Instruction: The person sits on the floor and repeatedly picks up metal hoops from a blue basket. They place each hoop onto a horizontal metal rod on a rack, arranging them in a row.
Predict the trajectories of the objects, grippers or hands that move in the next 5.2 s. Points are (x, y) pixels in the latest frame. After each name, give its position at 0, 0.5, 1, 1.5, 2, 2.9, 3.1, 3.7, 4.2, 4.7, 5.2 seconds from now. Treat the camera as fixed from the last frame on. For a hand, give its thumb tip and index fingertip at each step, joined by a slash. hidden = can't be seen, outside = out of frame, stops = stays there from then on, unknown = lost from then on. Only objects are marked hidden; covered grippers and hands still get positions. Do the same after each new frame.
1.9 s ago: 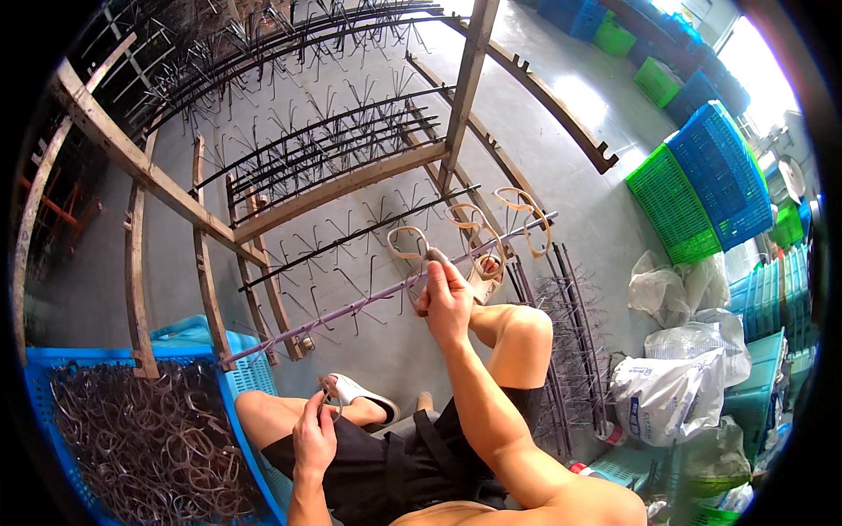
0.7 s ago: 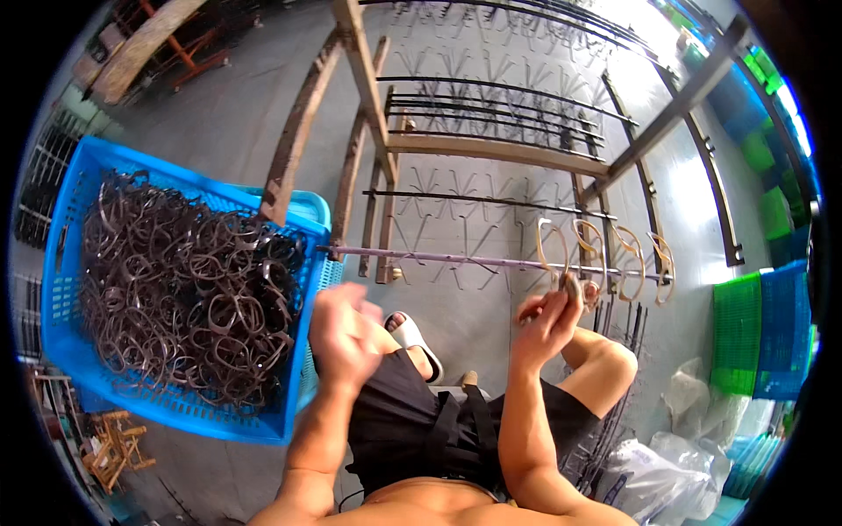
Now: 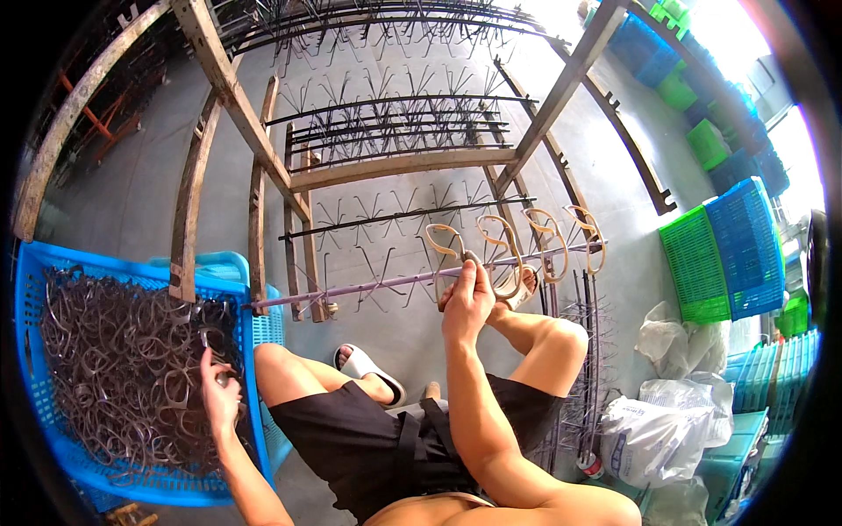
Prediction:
brown eyeglass-shaped hoop: (449, 263) (428, 262) (441, 260) (444, 258) (456, 253) (446, 263) stops
brown eyeglass-shaped hoop: hidden hidden (205, 365) (213, 359) (186, 384) (236, 397) (242, 378) (396, 273) (385, 272) stops
left hand: (234, 382)/(206, 349) (243, 375)/(233, 372) (201, 374)/(198, 371) (216, 366)/(214, 360) (167, 392)/(177, 382) (230, 381)/(223, 368) (233, 378)/(235, 368) (215, 378)/(220, 365) (219, 378)/(221, 364) (221, 379)/(225, 365) (226, 378)/(227, 366)
right hand: (472, 262)/(459, 261) (445, 261)/(438, 254) (457, 257)/(451, 248) (458, 254)/(453, 245) (472, 254)/(464, 265) (237, 377)/(230, 381) (245, 366)/(232, 356) (416, 273)/(411, 264) (405, 275)/(398, 262) stops

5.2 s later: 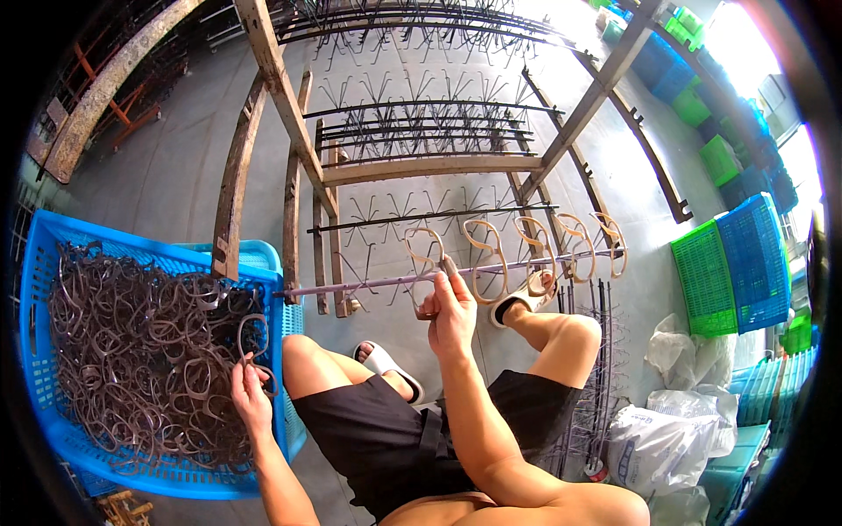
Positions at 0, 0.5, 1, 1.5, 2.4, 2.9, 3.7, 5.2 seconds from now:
brown eyeglass-shaped hoop: (255, 354) (257, 353) (252, 350) (266, 352) (351, 321) (370, 276) (368, 274) (360, 276)
left hand: (249, 368)/(251, 356) (249, 368)/(252, 355) (248, 367)/(249, 352) (257, 365)/(257, 355) (229, 381)/(220, 365) (206, 381)/(202, 372) (223, 390)/(219, 377) (221, 383)/(222, 378)
right hand: (441, 274)/(439, 263) (448, 270)/(437, 260) (429, 269)/(427, 255) (427, 270)/(439, 258) (356, 320)/(349, 316) (384, 273)/(383, 265) (383, 274)/(379, 264) (364, 280)/(365, 262)

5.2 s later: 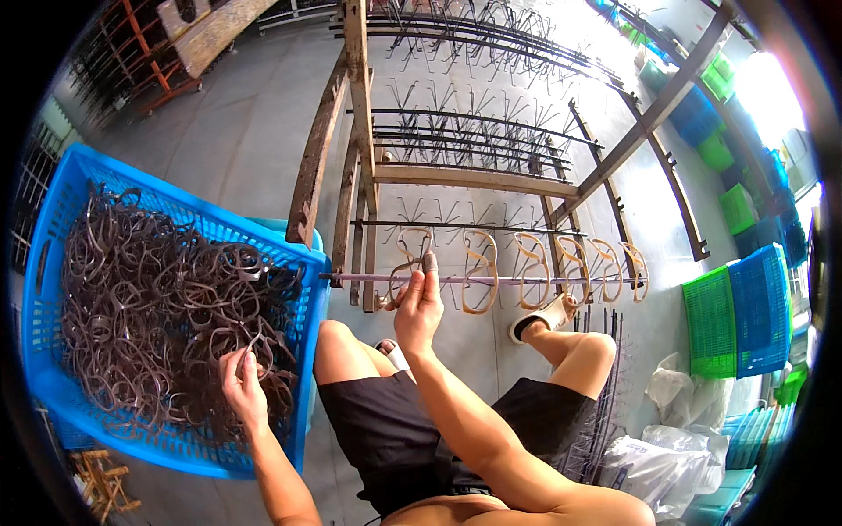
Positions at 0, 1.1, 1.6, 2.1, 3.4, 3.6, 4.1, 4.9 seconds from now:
brown eyeglass-shaped hoop: (245, 352) (241, 358) (246, 356) (248, 372) (611, 280) (612, 275) stops
left hand: (247, 357)/(248, 352) (224, 359)/(235, 352) (227, 360)/(233, 353) (234, 377)/(240, 369) (191, 348)/(195, 347) (195, 338)/(202, 344) (216, 358)/(212, 344) (210, 360)/(219, 345)
right hand: (416, 273)/(418, 257) (418, 276)/(417, 274) (416, 279)/(416, 273) (364, 367)/(372, 343) (632, 282)/(629, 277) (632, 281)/(629, 280) (633, 281)/(627, 279) (626, 276)/(620, 270)

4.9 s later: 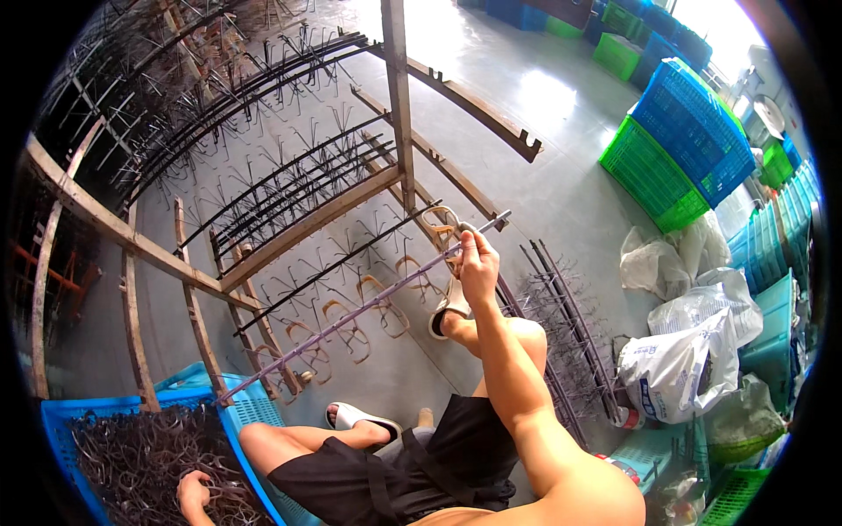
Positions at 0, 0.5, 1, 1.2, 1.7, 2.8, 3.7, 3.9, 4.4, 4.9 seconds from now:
brown eyeglass-shaped hoop: (445, 238) (466, 225) (454, 241) stops
brown eyeglass-shaped hoop: hidden hidden (214, 503) (231, 506) (236, 470) (340, 447) (343, 421) (349, 402) (415, 265) (409, 262)
brown eyeglass-shaped hoop: hidden hidden hidden hidden (261, 508) (340, 460) (323, 462) (311, 446) (332, 428) (343, 421)
left hand: (203, 496)/(204, 482) (213, 500)/(204, 490) (201, 521)/(199, 511) (226, 524)/(220, 513) (263, 515)/(260, 505) (328, 466)/(329, 470) (326, 452)/(348, 419) (342, 447)/(355, 424) (320, 445)/(325, 438) (332, 438)/(338, 432)
right hand: (467, 233)/(458, 231) (479, 226)/(483, 216) (235, 487)/(239, 485) (229, 480)/(235, 477) (227, 456)/(220, 465) (337, 428)/(339, 432) (358, 462)/(354, 431) (387, 405)/(373, 390) (440, 261)/(431, 259) (429, 262)/(422, 256)

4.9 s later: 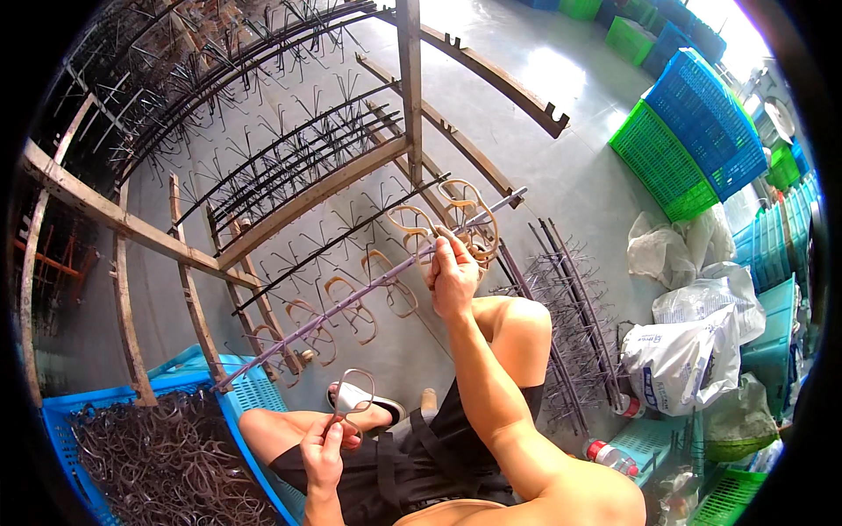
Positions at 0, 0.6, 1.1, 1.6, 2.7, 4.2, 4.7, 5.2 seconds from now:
brown eyeglass-shaped hoop: (347, 408) (341, 410) (332, 430) (393, 271) (380, 264) (366, 279) stops
brown eyeglass-shaped hoop: hidden hidden hidden hidden (218, 463) (331, 303) (328, 305) (324, 307)
left hand: (336, 425)/(341, 419) (328, 430)/(335, 420) (329, 429)/(329, 417) (233, 445)/(219, 443) (205, 468)/(208, 463) (261, 445)/(272, 444) (267, 440)/(276, 438) (268, 440)/(277, 437)
right hand: (442, 239)/(434, 233) (434, 240)/(429, 230) (357, 414)/(336, 396) (406, 269)/(399, 260) (392, 261)/(388, 272) (354, 297)/(347, 314) (349, 306)/(338, 297) (343, 311)/(332, 305)

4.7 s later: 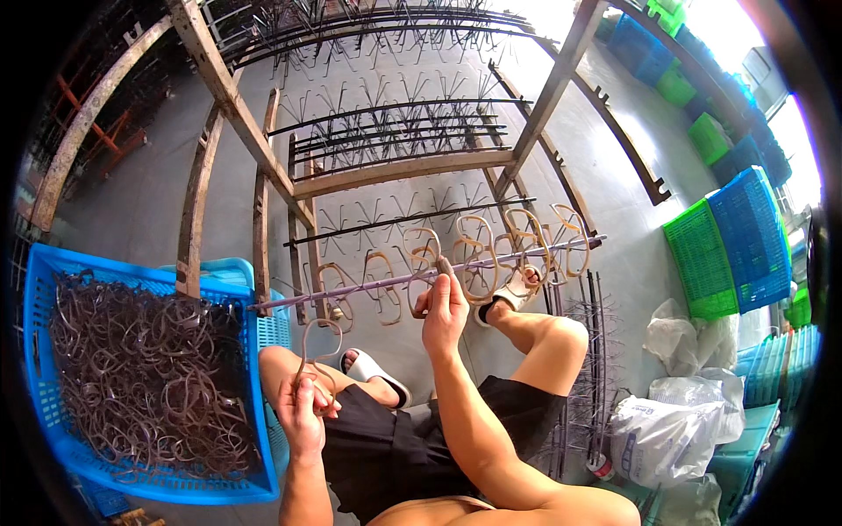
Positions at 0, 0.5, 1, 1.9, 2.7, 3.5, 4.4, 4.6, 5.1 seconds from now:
brown eyeglass-shaped hoop: (318, 362) (321, 362) (324, 370) (355, 369) (376, 281) (361, 277) (366, 271) stops
brown eyeglass-shaped hoop: hidden hidden hidden hidden hidden (220, 411) (220, 400) (208, 395) (204, 406)
left hand: (303, 381)/(312, 381) (304, 381)/(314, 382) (297, 389)/(313, 390) (328, 390)/(344, 386) (245, 409)/(232, 403) (233, 419)/(213, 410) (228, 403)/(224, 401) (215, 399)/(217, 397) (209, 408)/(211, 402)
right hand: (445, 276)/(434, 264) (437, 279)/(423, 270) (433, 275)/(429, 258) (439, 276)/(434, 271) (391, 291)/(386, 282) (365, 281)/(368, 268) (374, 273)/(373, 259) (371, 276)/(377, 260) (370, 288)/(376, 273)

